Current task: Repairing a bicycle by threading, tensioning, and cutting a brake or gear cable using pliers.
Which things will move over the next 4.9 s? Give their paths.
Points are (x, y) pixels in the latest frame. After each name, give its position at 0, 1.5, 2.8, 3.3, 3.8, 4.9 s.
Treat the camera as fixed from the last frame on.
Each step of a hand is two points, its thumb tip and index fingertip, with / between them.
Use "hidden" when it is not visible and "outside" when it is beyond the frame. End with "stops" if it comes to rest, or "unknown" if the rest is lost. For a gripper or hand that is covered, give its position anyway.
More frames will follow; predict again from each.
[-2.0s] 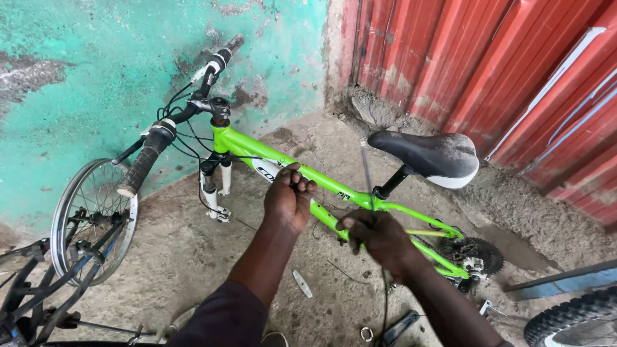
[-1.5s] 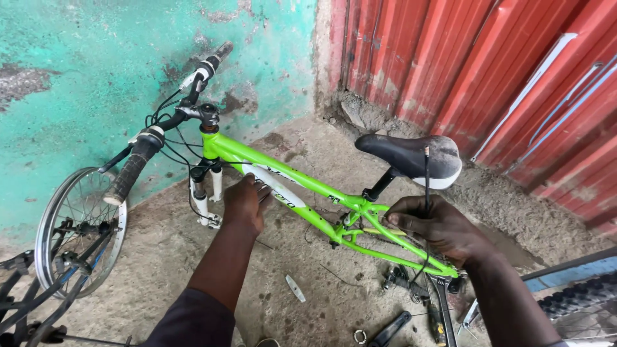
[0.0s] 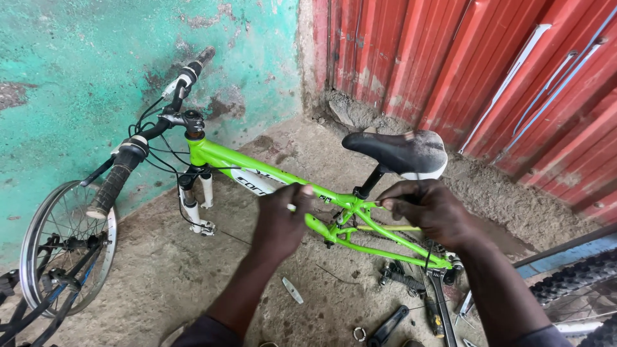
black cable housing: (429, 236) (413, 219) (414, 230) (456, 205) (311, 226) (256, 191)
left hand: (306, 191)/(312, 205) (324, 207)/(321, 215) (325, 253)/(329, 252) (343, 239)/(317, 238) (277, 202)/(292, 204) (288, 180)/(302, 169)
right hand: (387, 206)/(380, 201) (381, 215)/(377, 208) (442, 159)/(411, 167) (571, 170)/(522, 176) (380, 246)/(352, 268) (318, 253)/(330, 273)

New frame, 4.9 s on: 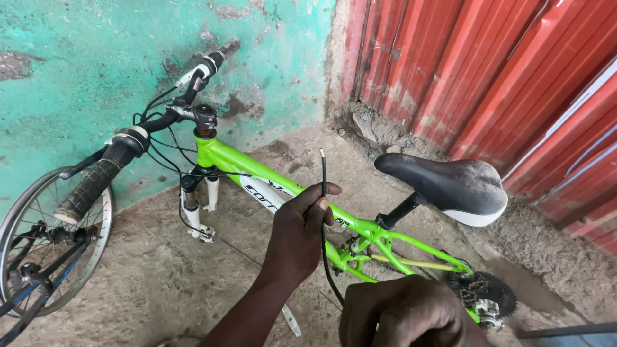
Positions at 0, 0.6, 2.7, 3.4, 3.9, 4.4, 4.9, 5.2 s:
black cable housing: (325, 251) (339, 269) (269, 284) stops
black cable housing with metal tip: (227, 173) (227, 173) (247, 185) (234, 176) (227, 180) (235, 200) (220, 214) (209, 215)
left hand: (322, 204)/(340, 192) (338, 219)/(354, 214) (319, 227)/(321, 231) (232, 186)/(238, 184) (167, 133)/(182, 138) (176, 133)/(189, 137) (170, 131)/(168, 122) (169, 132)/(177, 132)
right hand: outside outside (332, 272)/(324, 256) (334, 264)/(331, 266) unknown

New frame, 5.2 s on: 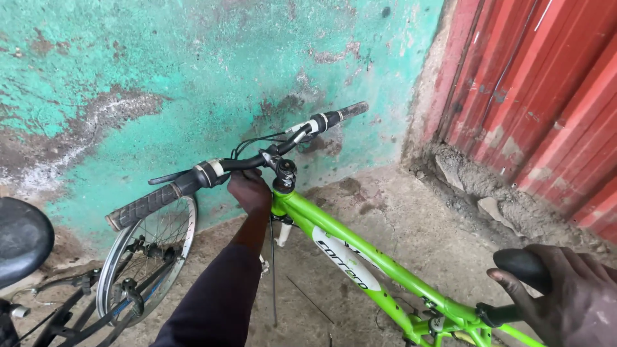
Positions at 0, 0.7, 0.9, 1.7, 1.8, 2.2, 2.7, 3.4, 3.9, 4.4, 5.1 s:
green bicycle frame: (364, 251) (366, 253) (368, 259) (394, 278) (392, 283) (374, 275) stops
black cable housing with metal tip: (273, 260) (266, 242) (267, 228) outside outside (486, 336) (461, 343) outside outside outside outside
left hand: (247, 174)/(254, 173) (267, 186)/(269, 193) (269, 217)/(272, 216) outside (445, 340)/outside (397, 278)/(430, 291) (398, 277)/(422, 301) (356, 265)/(379, 281) (324, 253)/(335, 261) (260, 256)/(265, 255) outside
right hand: (493, 282)/(532, 257) (491, 295)/(534, 272) (489, 292)/(533, 269) (574, 290)/(552, 271) (591, 300)/(562, 285) outside outside outside outside outside outside

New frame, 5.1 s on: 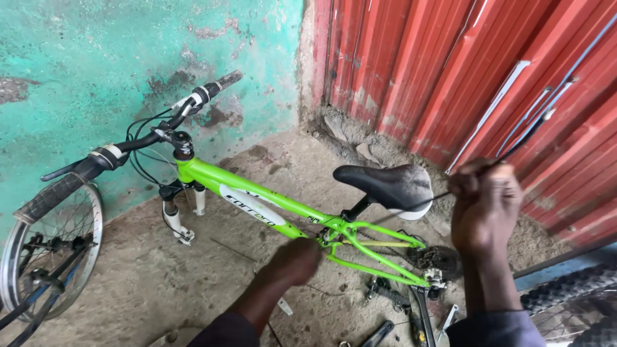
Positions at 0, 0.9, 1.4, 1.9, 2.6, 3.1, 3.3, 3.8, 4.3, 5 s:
black cable housing with metal tip: (419, 205) (285, 248) (298, 257) (305, 264) (289, 222) (321, 198) (332, 220) (234, 237) (238, 254) (246, 208)
left hand: (316, 254)/(316, 255) (265, 173)/(275, 157) (290, 172)/(299, 154) (319, 188)/(331, 168) (238, 189)/(229, 189) (326, 208)/(334, 208) (328, 232)/(342, 219) (323, 225)/(335, 219) (315, 214)/(325, 220) (311, 238)/(318, 232)

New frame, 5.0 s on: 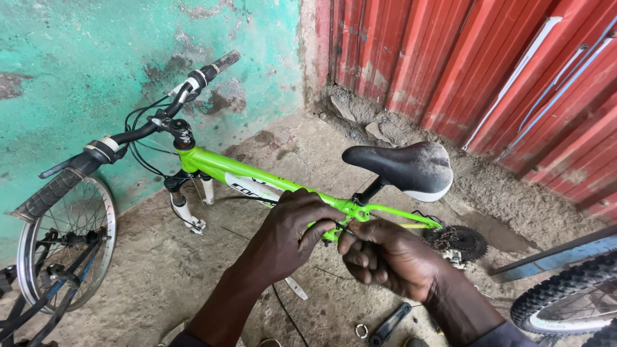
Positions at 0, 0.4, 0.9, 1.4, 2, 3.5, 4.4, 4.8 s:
black cable housing with metal tip: (260, 200) (253, 215) (340, 261) (349, 265) (267, 221) (356, 285) (278, 234) (354, 290)
left hand: (331, 230)/(338, 224) (322, 257)/(327, 255) (329, 261)/(337, 264) (341, 267)/(344, 270) (335, 275)/(341, 266) (349, 285)/(351, 288) (347, 289)/(346, 285) (342, 289)/(338, 307)
right hand: (353, 227)/(346, 251) (347, 256)/(346, 285) (356, 273)/(353, 260) (364, 274)/(363, 280) (360, 270)/(369, 304) (364, 306)/(367, 301) (363, 290)/(370, 324) (359, 300)/(374, 319)

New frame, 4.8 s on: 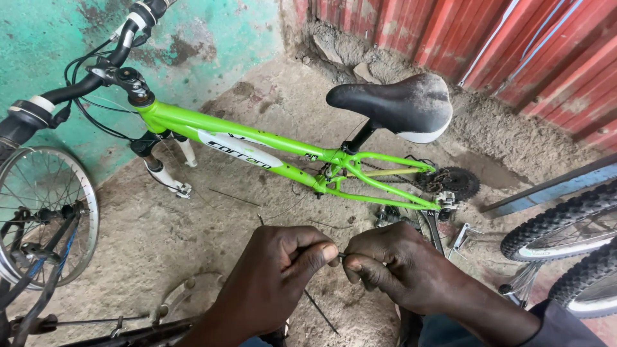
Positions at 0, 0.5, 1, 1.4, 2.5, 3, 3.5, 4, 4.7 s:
black cable housing with metal tip: (340, 254) (335, 257) (243, 267) (299, 185) (388, 218) (389, 239) (384, 237) (387, 240) (396, 242)
left hand: (327, 255)/(324, 274) (327, 254)/(326, 280) (255, 189)/(265, 220) (296, 197)/(313, 221) (379, 228)/(387, 228) (385, 241)/(394, 237) (382, 242)/(384, 238) (386, 247)/(386, 245) (390, 250)/(391, 246)
right hand: (346, 266)/(364, 283) (353, 274)/(363, 262) (397, 227)/(390, 211) (370, 244)/(363, 228) (401, 251)/(402, 247) (392, 242)/(389, 237) (391, 241)/(384, 241) (398, 251)/(392, 245) (406, 238)/(400, 245)

